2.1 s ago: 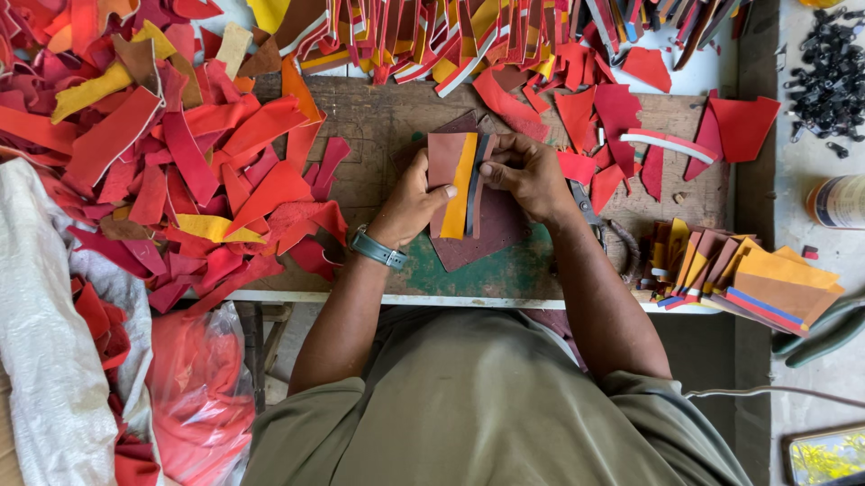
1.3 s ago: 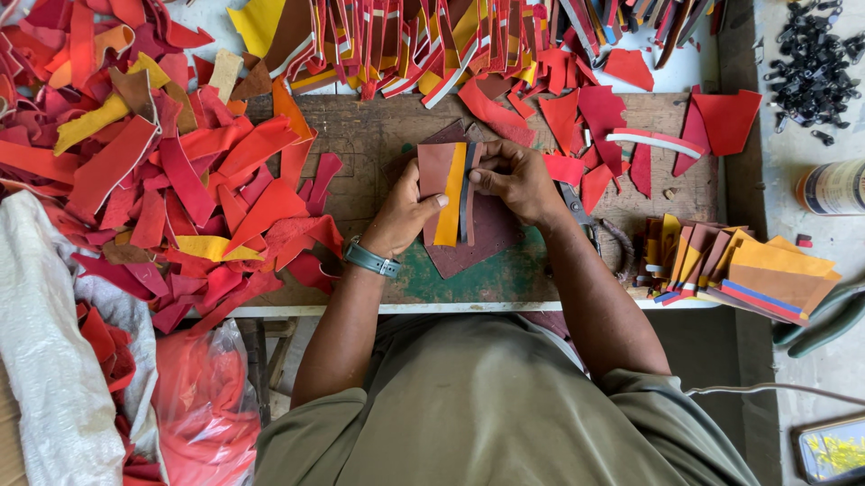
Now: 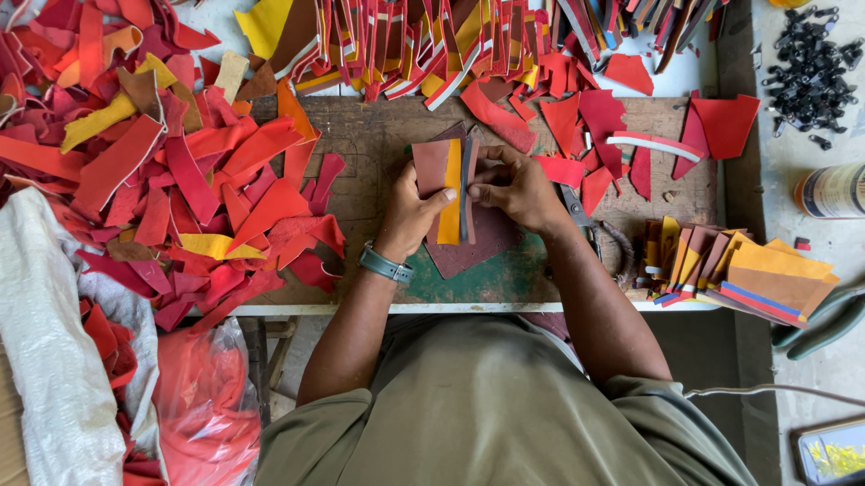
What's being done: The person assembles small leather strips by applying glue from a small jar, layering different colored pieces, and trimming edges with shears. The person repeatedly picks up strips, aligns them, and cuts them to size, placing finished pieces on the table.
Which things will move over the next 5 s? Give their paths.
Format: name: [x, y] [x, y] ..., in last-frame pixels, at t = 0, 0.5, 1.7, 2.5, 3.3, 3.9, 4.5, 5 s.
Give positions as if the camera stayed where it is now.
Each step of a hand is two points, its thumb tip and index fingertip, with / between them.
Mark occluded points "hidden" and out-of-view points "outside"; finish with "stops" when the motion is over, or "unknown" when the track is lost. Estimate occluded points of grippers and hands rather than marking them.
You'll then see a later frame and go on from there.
brown and yellow leather panel: [439, 189] [450, 193] [438, 171] [439, 138] [477, 200] [453, 206] [466, 236] [484, 238]
narrow black and brown leather strip: [469, 190] [497, 216] [500, 191] [502, 191] [511, 174] [499, 221] [540, 268] [554, 274]
left hand: [454, 189]/[447, 161] [456, 201]/[456, 173] [447, 168]/[443, 142] [460, 146]/[437, 118] [474, 211]/[482, 182] [464, 214]/[462, 186] [471, 249]/[475, 207] [497, 253]/[497, 212]
right hand: [474, 188]/[475, 155] [508, 213]/[503, 171] [509, 182]/[510, 171] [504, 177]/[509, 169] [532, 154]/[532, 145] [507, 202]/[503, 195] [549, 246]/[543, 234] [573, 264]/[559, 243]

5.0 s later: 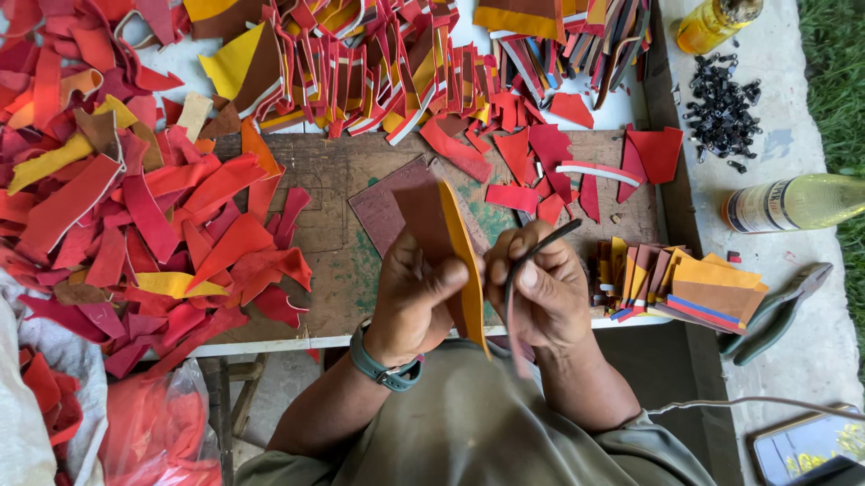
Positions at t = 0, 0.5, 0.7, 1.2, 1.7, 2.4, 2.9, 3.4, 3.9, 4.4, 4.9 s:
brown and yellow leather panel: [447, 257] [442, 261] [436, 246] [440, 251] [440, 252] [434, 254] [434, 250] [431, 250] [438, 255] [433, 261] [432, 260]
narrow black and brown leather strip: [514, 286] [480, 269] [471, 255] [472, 254] [473, 254] [467, 257] [463, 254] [463, 255] [462, 260] stops
left hand: [459, 270]/[458, 233] [459, 263]/[460, 238] [449, 245]/[448, 227] [451, 248]/[449, 231] [451, 251]/[449, 232] [449, 245]/[448, 230] [448, 244]/[445, 230] [447, 234]/[445, 220] [449, 239]/[438, 220] [446, 229]/[449, 214] [448, 225]/[446, 216]
right hand: [529, 276]/[517, 258] [487, 256]/[484, 245] [479, 241]/[474, 230] [476, 239]/[470, 224] [475, 241]/[469, 224] [469, 249]/[464, 228] [463, 246]/[462, 225] [468, 237]/[465, 232] [463, 242]/[464, 242] [466, 226]/[462, 216] [464, 225]/[462, 218]

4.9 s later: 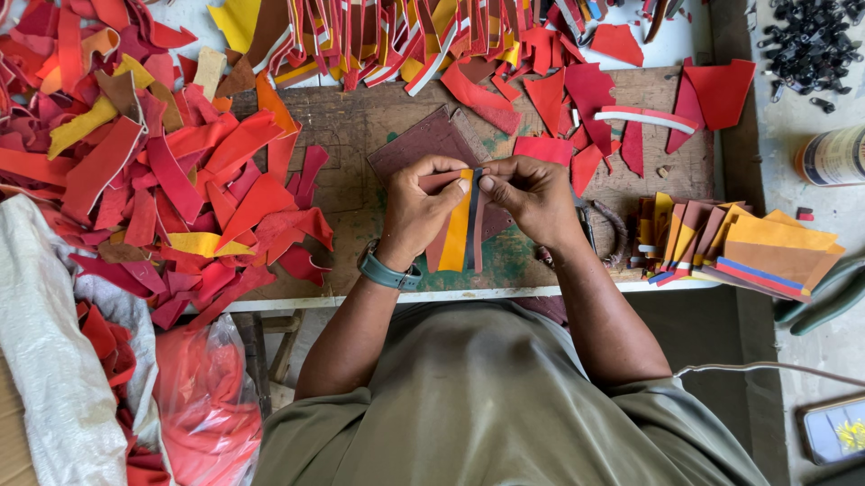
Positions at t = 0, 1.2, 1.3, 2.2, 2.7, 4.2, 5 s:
brown and yellow leather panel: [450, 219] [448, 201] [446, 198] [446, 190] [447, 187] [449, 174] [454, 178]
narrow black and brown leather strip: [477, 220] [480, 201] [479, 198] [479, 190] [482, 186] [478, 174] [483, 179]
left hand: [467, 181]/[466, 171] [456, 185]/[448, 148] [461, 191]/[450, 151] [462, 204]/[450, 166] [465, 204]/[452, 162] [461, 224]/[451, 171] [463, 206]/[460, 187]
right hand: [486, 180]/[484, 172] [479, 196]/[484, 155] [480, 193]/[481, 160] [483, 203]/[482, 178] [484, 202]/[486, 177] [480, 226]/[478, 193] [482, 217]/[482, 208]

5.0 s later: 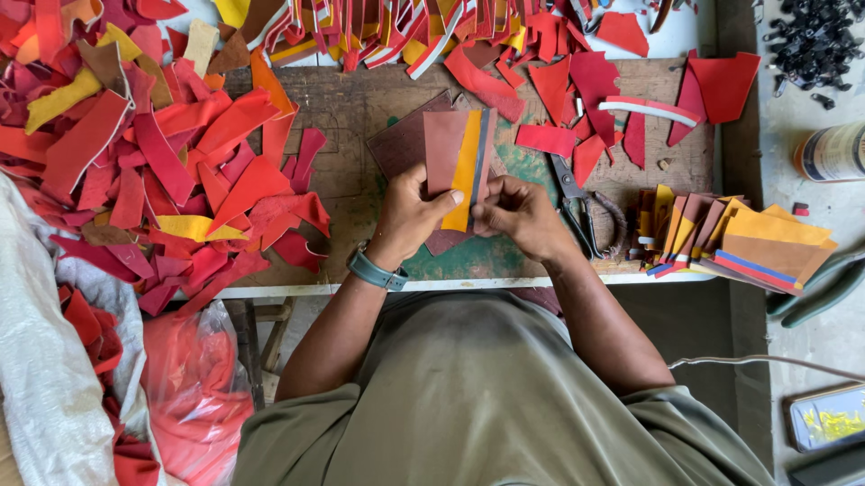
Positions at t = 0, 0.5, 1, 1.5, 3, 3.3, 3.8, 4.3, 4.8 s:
brown and yellow leather panel: [453, 167] [442, 172] [439, 166] [442, 164] [442, 171] [442, 169] [444, 218] [435, 161] [425, 116]
narrow black and brown leather strip: [482, 169] [472, 171] [469, 163] [469, 161] [468, 171] [466, 177] [461, 244] [431, 192] [433, 148]
large metal shears with wrapped handles: [574, 200] [574, 200] [574, 200] [574, 200] [574, 200] [569, 199] [568, 208] [575, 153] [511, 190]
crimson rectangular leather scrap: [546, 139] [546, 139] [546, 139] [546, 139] [546, 139] [546, 139] [554, 157] [582, 173] [582, 173]
left hand: [462, 197]/[459, 177] [454, 172]/[436, 138] [448, 201]/[439, 145] [451, 201]/[440, 143] [452, 200]/[414, 134] [436, 153]/[433, 131] [456, 200]/[468, 180] [477, 164]/[497, 153] [468, 124]/[485, 115]
right hand: [481, 208]/[480, 199] [469, 196]/[480, 172] [453, 205]/[461, 163] [454, 197]/[461, 157] [507, 159]/[528, 122] [565, 243]/[590, 210] [535, 253]/[541, 241] [509, 185]/[530, 184] [482, 203]/[494, 203]

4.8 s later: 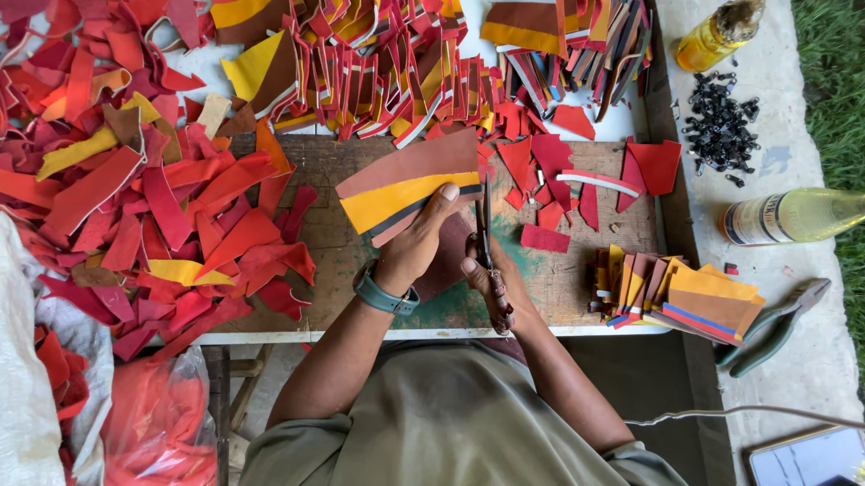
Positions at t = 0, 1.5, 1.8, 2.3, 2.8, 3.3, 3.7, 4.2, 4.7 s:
brown and yellow leather panel: [411, 185] [407, 176] [392, 204] [423, 248] [401, 221] [395, 212] [390, 215] [407, 218] [392, 219]
narrow black and brown leather strip: [418, 212] [413, 205] [397, 227] [438, 266] [406, 245] [395, 236] [390, 238] [414, 238] [418, 234]
maroon rectangular template: [426, 236] [426, 236] [426, 236] [426, 236] [402, 222] stops
large metal shears with wrapped handles: [487, 250] [491, 250] [530, 248] [543, 243] [543, 243] [543, 243] [543, 243] [543, 243] [557, 233]
left hand: [449, 193]/[463, 186] [448, 189]/[452, 176] [426, 209]/[429, 196] [415, 269]/[389, 230] [390, 206]/[391, 196] [389, 198]/[390, 187] [386, 198]/[385, 179] [428, 247]/[430, 214] [450, 276]/[436, 214]
right hand: [461, 261]/[472, 261] [468, 257]/[474, 264] [529, 276]/[550, 257] [480, 288]/[493, 239] [453, 275]/[454, 250] [453, 276]/[428, 237] [447, 271]/[424, 236] [471, 299]/[457, 267] [543, 263]/[539, 246]

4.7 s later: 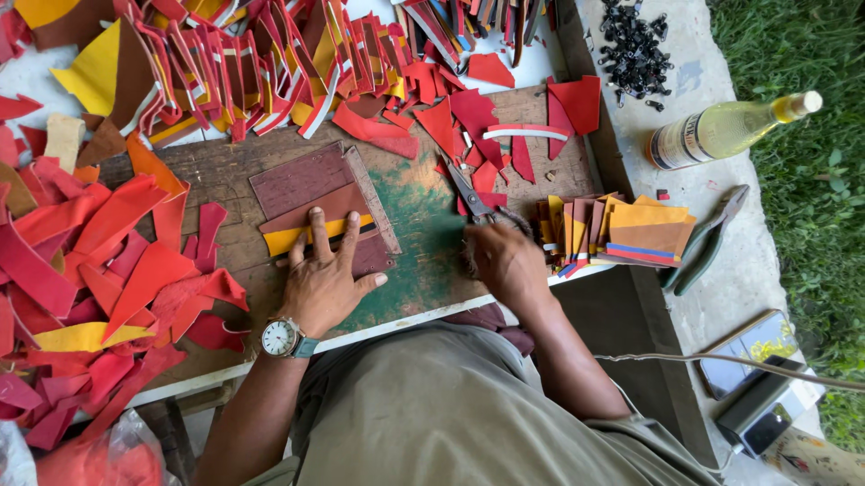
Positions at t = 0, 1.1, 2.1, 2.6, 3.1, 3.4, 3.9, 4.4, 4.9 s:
brown and yellow leather panel: [315, 223] [315, 223] [315, 223] [315, 223] [315, 223] [315, 223] [315, 223] [296, 227] [299, 223]
large metal shears with wrapped handles: [480, 212] [471, 239] [478, 215] [502, 176] [481, 179] stops
crimson rectangular leather scrap: [485, 203] [485, 203] [485, 203] [406, 198] [393, 234] [434, 193] [412, 198] [370, 204] [369, 203]
small red tapered leather scrap: [484, 177] [434, 190] [396, 202] stops
left hand: [381, 275]/[353, 212] [346, 244]/[328, 216] [447, 219]/[450, 210] [387, 183]/[385, 180] [378, 195]/[378, 191] [334, 233]/[347, 214] [347, 245]/[356, 221] [351, 244]/[355, 221] [354, 242]/[356, 220]
right hand: [472, 243]/[465, 227] [450, 195]/[457, 177] [486, 246]/[498, 209] [506, 216]/[516, 181] [402, 229]/[399, 219] [437, 198]/[447, 153] [424, 187]/[419, 171] [367, 186]/[375, 179] [365, 186]/[373, 179]

